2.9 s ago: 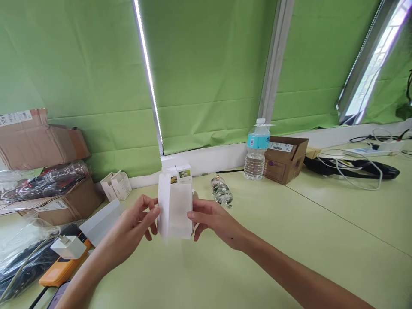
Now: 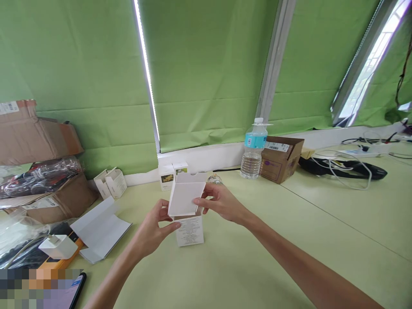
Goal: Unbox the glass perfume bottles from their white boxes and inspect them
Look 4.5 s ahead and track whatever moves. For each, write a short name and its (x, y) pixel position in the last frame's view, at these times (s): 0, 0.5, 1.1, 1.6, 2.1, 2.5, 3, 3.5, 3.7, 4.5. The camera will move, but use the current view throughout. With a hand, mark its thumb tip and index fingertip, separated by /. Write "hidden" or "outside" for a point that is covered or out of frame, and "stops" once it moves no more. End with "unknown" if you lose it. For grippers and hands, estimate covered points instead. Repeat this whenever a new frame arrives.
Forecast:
white cardboard insert: (186, 196) (186, 201) (183, 201) (183, 203) (183, 204) (186, 202) (186, 207) (185, 211) (186, 211) hidden
white perfume box: (189, 230) (190, 230) (190, 230) (189, 230) (189, 232) (189, 231) (189, 231) (188, 229) (188, 229) (186, 221)
left hand: (181, 221)/(177, 212) (181, 221)/(177, 212) (180, 222)/(180, 208) (180, 221)/(180, 205) (180, 222)/(180, 206) (180, 222)/(180, 211) (180, 222)/(178, 213) (179, 223)/(173, 217) (180, 223)/(174, 215) (177, 219)/(168, 205)
right hand: (197, 201)/(191, 196) (197, 206)/(194, 201) (196, 207)/(196, 203) (196, 212)/(194, 205) (196, 216)/(195, 207) (196, 202)/(191, 191) (197, 199)/(195, 202) (195, 219)/(193, 224) (194, 221)/(192, 222) (204, 196)/(200, 200)

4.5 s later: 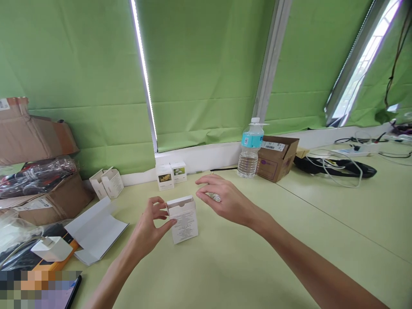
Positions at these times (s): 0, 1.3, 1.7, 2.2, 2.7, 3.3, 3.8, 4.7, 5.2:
white perfume box: (183, 221) (164, 206) stops
round glass perfume bottle: (214, 197) (214, 197) (220, 197) (219, 199) (214, 214) (196, 231) (195, 232) (196, 238) (198, 238)
left hand: (174, 218)/(165, 205) (162, 221)/(160, 212) (159, 217)/(147, 201) (188, 237)/(186, 249) (188, 235)/(185, 246) (189, 236)/(186, 227) (189, 236)/(188, 232) (190, 242)/(191, 237) (191, 242)/(191, 237)
right hand: (201, 196)/(197, 199) (228, 193)/(225, 186) (223, 196)/(221, 189) (224, 199)/(223, 193) (221, 213)/(217, 206) (216, 207)/(208, 202) (230, 212)/(229, 212) (200, 226)/(194, 222) (200, 227)/(194, 226)

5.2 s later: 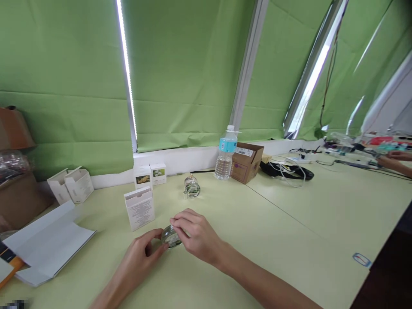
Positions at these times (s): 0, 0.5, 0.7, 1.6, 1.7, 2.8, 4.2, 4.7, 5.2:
silver perfume cap: hidden hidden hidden hidden hidden hidden hidden (195, 223) (194, 213)
right hand: (176, 227)/(169, 226) (175, 230)/(174, 232) (176, 236)/(172, 231) (177, 228)/(172, 231) (177, 230)/(172, 229) (175, 233)/(172, 235) (173, 226)/(171, 221) (193, 210)/(194, 214) (191, 216)/(188, 214)

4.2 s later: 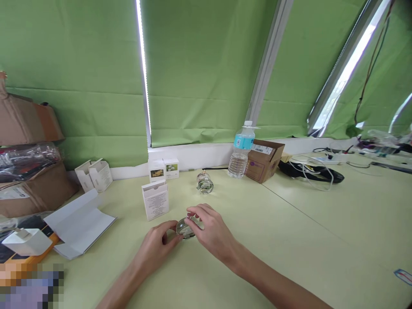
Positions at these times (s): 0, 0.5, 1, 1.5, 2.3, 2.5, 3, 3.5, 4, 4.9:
white perfume box: (156, 200) (156, 200) (156, 200) (156, 200) (156, 200) (156, 200) (156, 200) (156, 200) (156, 200) (174, 212)
round glass perfume bottle: (185, 228) (187, 228) (188, 227) (187, 228) (186, 228) (185, 228) (185, 228) (185, 228) (186, 228) (191, 220)
silver perfume cap: hidden (209, 219) (208, 209) (193, 208) (189, 216) (188, 217) (189, 217) (188, 215) (188, 215) (206, 219)
left hand: (180, 235)/(181, 230) (181, 234)/(180, 229) (181, 235)/(181, 230) (180, 234)/(180, 229) (180, 234)/(181, 230) (179, 234)/(181, 229) (179, 234)/(181, 230) (179, 235)/(181, 230) (171, 225)/(172, 222) (163, 220)/(165, 209)
right hand: (188, 219)/(186, 214) (208, 206)/(208, 210) (205, 211)/(202, 210) (196, 212)/(194, 204) (194, 221)/(188, 218) (193, 222)/(187, 218) (193, 223)/(186, 220) (192, 223)/(188, 222) (186, 230)/(187, 224) (195, 230)/(192, 214)

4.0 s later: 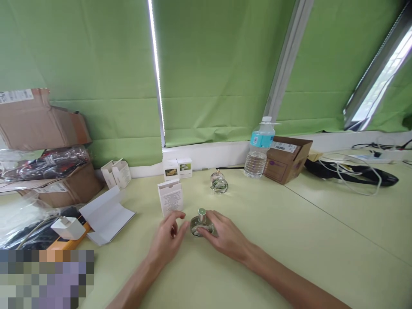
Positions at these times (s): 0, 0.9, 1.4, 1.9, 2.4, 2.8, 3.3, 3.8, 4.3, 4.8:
white perfume box: (171, 197) (188, 210) (192, 217) (193, 221) (193, 222) (195, 222) (195, 223) (194, 224) (194, 222) (195, 218)
round glass perfume bottle: (200, 227) (205, 219) (206, 223) (200, 229) (197, 228) (196, 227) (194, 226) (193, 227) (192, 224) hidden
silver perfume cap: (202, 215) (220, 219) (227, 233) (216, 244) (207, 240) (209, 236) (206, 235) (200, 233) (193, 223) hidden
left hand: (186, 223)/(186, 220) (178, 218)/(180, 207) (181, 224)/(185, 211) (181, 226)/(186, 213) (179, 228)/(187, 214) stops
right hand: (201, 229)/(202, 223) (209, 229)/(207, 213) (215, 231)/(210, 214) (212, 236)/(202, 225) (210, 232)/(201, 226) (206, 239)/(200, 226) (206, 239)/(200, 229) (205, 236)/(196, 227) (209, 235)/(199, 227) (211, 230)/(200, 222)

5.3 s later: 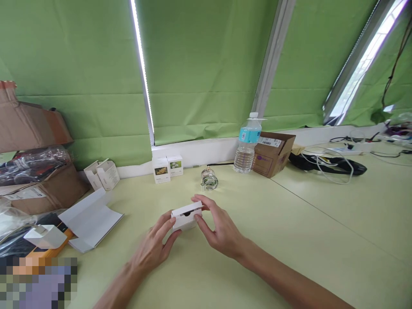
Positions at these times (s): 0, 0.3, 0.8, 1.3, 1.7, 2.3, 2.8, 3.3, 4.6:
left hand: (174, 232)/(177, 217) (174, 231)/(181, 217) (174, 229)/(180, 217) (170, 224)/(176, 212) (172, 222)/(176, 212) (170, 221)/(176, 213) (169, 220)/(176, 212) (170, 221)/(178, 213) (173, 229)/(180, 210)
right hand: (200, 218)/(196, 197) (198, 214)/(193, 204) (196, 219)/(190, 208) (197, 220)/(189, 209) (197, 220)/(189, 209) (197, 218)/(190, 209) (198, 219)/(189, 209) (200, 220)/(187, 210) (185, 254)/(193, 198)

